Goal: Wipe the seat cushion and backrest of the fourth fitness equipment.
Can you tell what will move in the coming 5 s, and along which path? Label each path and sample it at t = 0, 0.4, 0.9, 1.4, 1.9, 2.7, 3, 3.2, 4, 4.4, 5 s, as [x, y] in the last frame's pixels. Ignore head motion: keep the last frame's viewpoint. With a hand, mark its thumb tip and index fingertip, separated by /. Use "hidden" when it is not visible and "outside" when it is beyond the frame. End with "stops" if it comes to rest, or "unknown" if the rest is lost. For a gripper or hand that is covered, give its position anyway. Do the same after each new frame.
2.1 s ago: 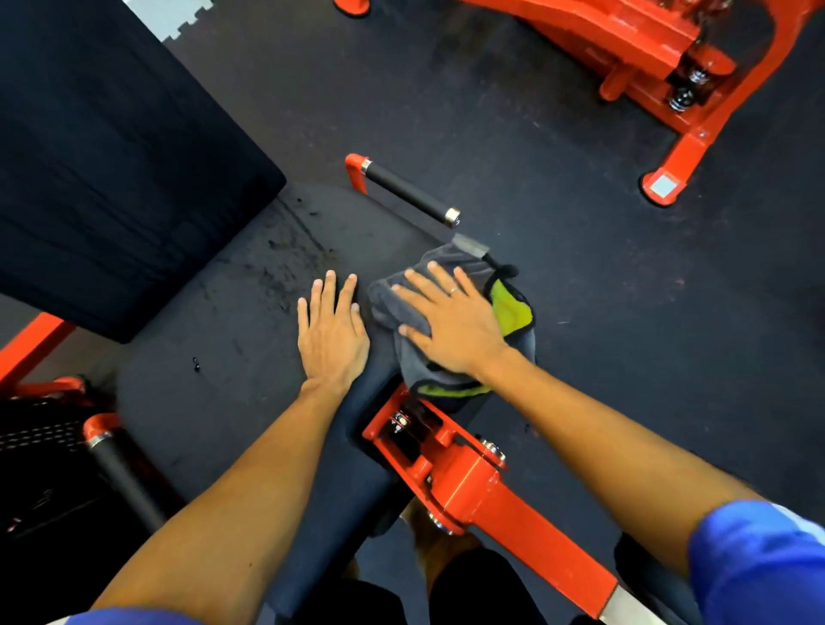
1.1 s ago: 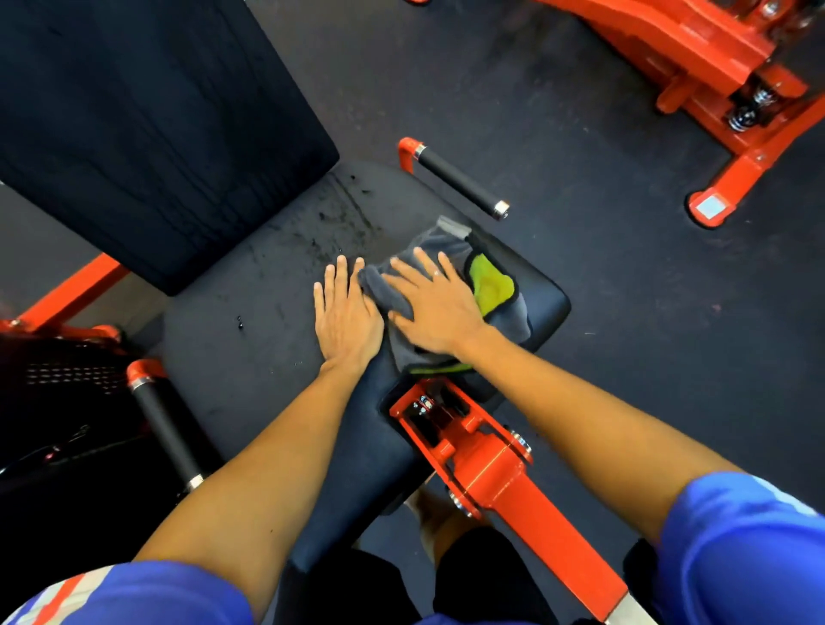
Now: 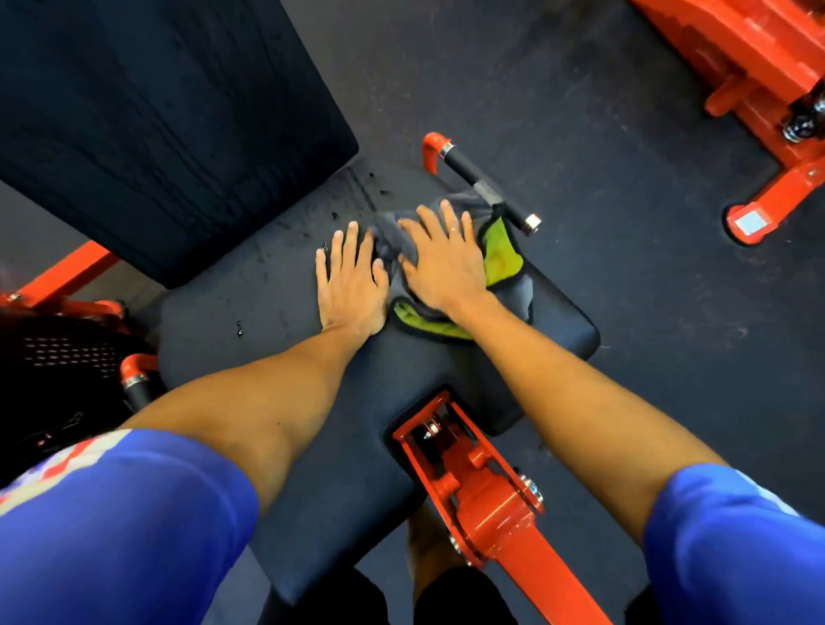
gray and lime-green cleaning cloth: [451, 267] [486, 275] [489, 255] [446, 215] [453, 227] [459, 287] [470, 258] [451, 260] [433, 248] [376, 188] [391, 190]
left hand: [371, 264]/[364, 231] [374, 264]/[365, 230] [373, 264]/[364, 229] [372, 265]/[363, 231] [371, 266]/[364, 232] [368, 264]/[360, 231] [368, 256]/[358, 225] [350, 241]/[338, 210] [332, 236]/[316, 207] stops
right hand: [407, 256]/[414, 221] [436, 263]/[451, 225] [444, 234]/[472, 202] [411, 186]/[432, 168] [400, 211]/[413, 177] [400, 297]/[404, 255] [410, 242]/[424, 209] [394, 259]/[405, 221] [384, 251]/[382, 220] [329, 188]/[339, 178] [345, 181]/[357, 161]

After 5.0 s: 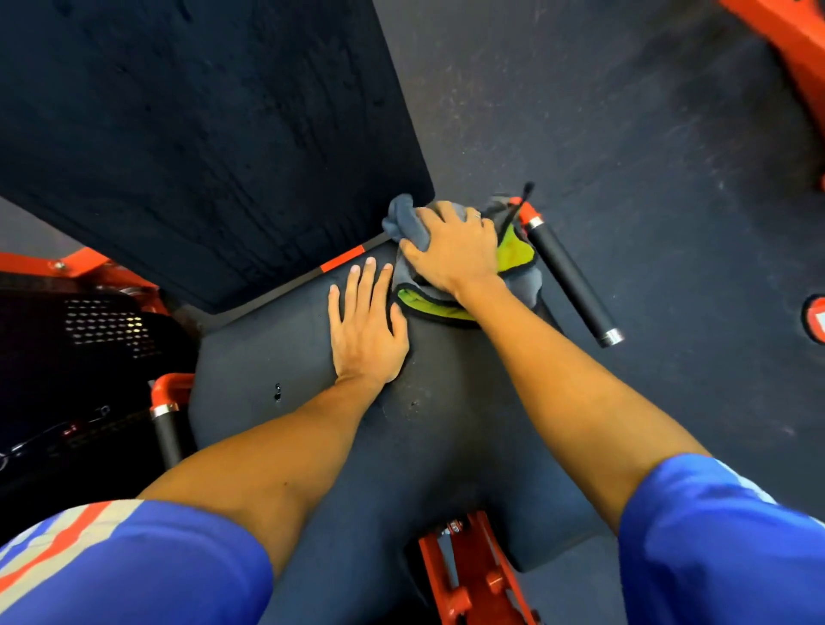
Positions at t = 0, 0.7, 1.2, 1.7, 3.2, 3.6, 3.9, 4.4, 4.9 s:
gray and lime-green cleaning cloth: [464, 260] [491, 341] [487, 386] [480, 385] [435, 369] [425, 434] [424, 344] [428, 361] [390, 268]
left hand: [390, 305]/[379, 266] [389, 304]/[380, 265] [388, 301]/[379, 266] [390, 303]/[382, 266] [340, 364]/[331, 326] [324, 353]/[320, 318] [310, 337]/[298, 302] stops
right hand: [416, 244]/[433, 218] [430, 351]/[438, 307] [428, 387]/[444, 343] [429, 380]/[439, 335] [377, 363]/[389, 320] [360, 467]/[369, 391] [368, 350]/[377, 301] [388, 378]/[375, 327] [344, 285]/[351, 255]

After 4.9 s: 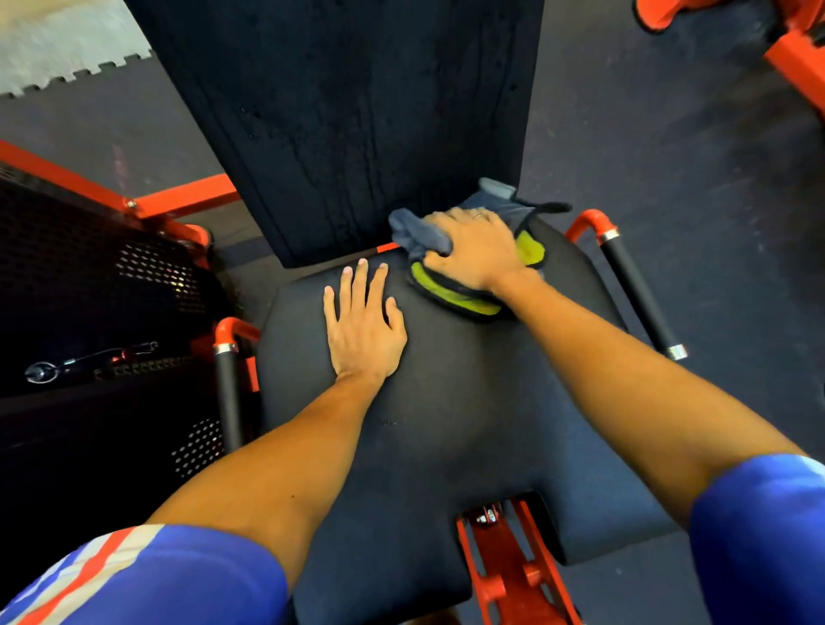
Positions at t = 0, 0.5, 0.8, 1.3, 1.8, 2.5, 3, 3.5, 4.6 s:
gray and lime-green cleaning cloth: [472, 250] [450, 255] [466, 299] [478, 310] [481, 359] [417, 381] [396, 344] [397, 376] [393, 275]
left hand: [386, 300]/[374, 266] [385, 301]/[372, 270] [383, 304]/[371, 270] [383, 302]/[374, 268] [387, 296]/[377, 263] [333, 381]/[316, 342] [313, 339]/[295, 304] stops
right hand: [428, 257]/[434, 232] [412, 262]/[420, 240] [419, 316]/[423, 275] [428, 324]/[442, 284] [432, 345]/[456, 312] [371, 393]/[388, 346] [353, 342]/[365, 302] [355, 361]/[359, 321] [340, 269]/[356, 248]

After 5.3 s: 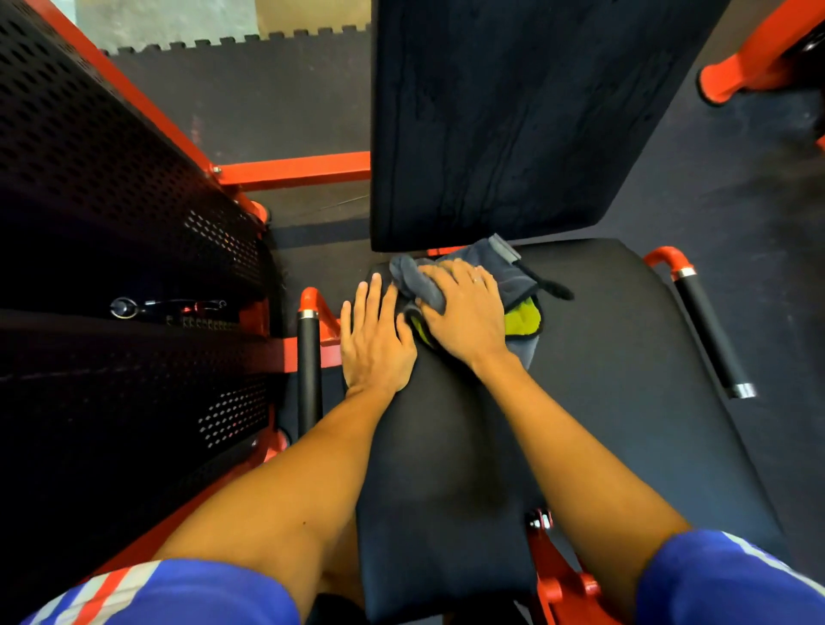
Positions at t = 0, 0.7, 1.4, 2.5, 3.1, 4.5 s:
gray and lime-green cleaning cloth: [470, 302] [454, 339] [405, 279] [415, 338] [418, 374] [413, 429]
left hand: [396, 318]/[386, 286] [392, 377]/[350, 350] [387, 378]/[354, 352] [388, 414]/[340, 395] [381, 474]/[339, 452] [373, 550]/[352, 521]
right hand: [425, 308]/[431, 279] [418, 370]/[405, 331] [353, 303]/[350, 279] [393, 381]/[369, 347] [388, 408]/[367, 368] [374, 463]/[365, 417]

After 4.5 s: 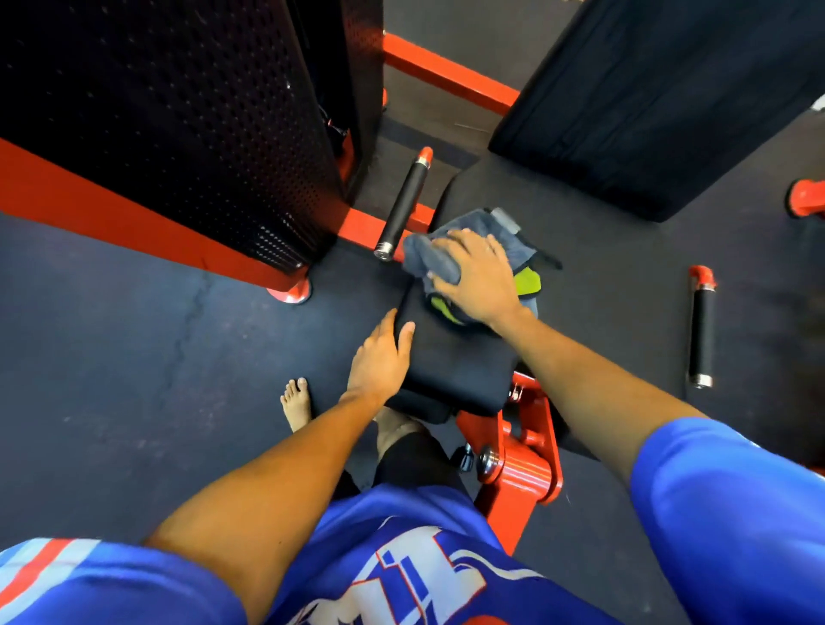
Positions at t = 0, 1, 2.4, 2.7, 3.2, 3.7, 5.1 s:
gray and lime-green cleaning cloth: [473, 267] [383, 361] [680, 93] outside outside outside outside
left hand: [409, 325]/[393, 311] [357, 329]/[355, 309] outside outside outside outside outside
right hand: [434, 275]/[441, 244] [385, 337]/[408, 321] outside outside outside outside outside

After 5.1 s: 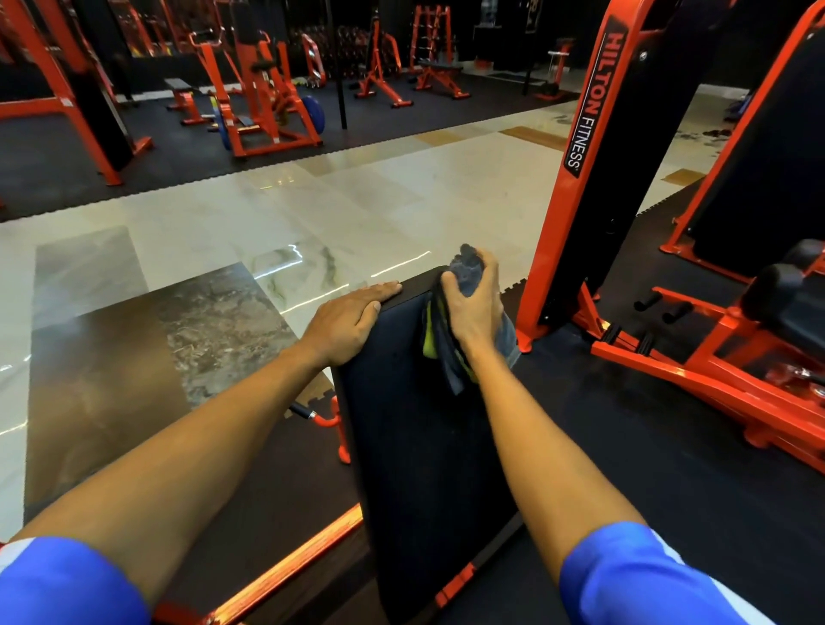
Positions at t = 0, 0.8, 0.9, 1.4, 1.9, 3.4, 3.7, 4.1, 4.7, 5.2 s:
gray and lime-green cleaning cloth: [464, 322] [481, 350] [473, 343] [470, 354] [464, 368] [481, 362] [480, 400] [460, 446] [415, 475] [437, 497]
left hand: [375, 304]/[396, 288] [384, 302]/[410, 280] [384, 303]/[410, 282] [383, 302]/[409, 282] [383, 300]/[408, 281] [422, 330]/[442, 290] [423, 335]/[449, 297] [431, 358]/[460, 326] [432, 362]/[465, 330] [439, 361]/[468, 328]
right hand: [439, 279]/[466, 256] [486, 302]/[497, 291] [481, 295]/[498, 285] [465, 310]/[495, 293] [457, 328]/[488, 307] [462, 333]/[495, 319] [474, 345]/[499, 345] [459, 396]/[493, 398] [368, 446]/[427, 426] [429, 452]/[464, 442]

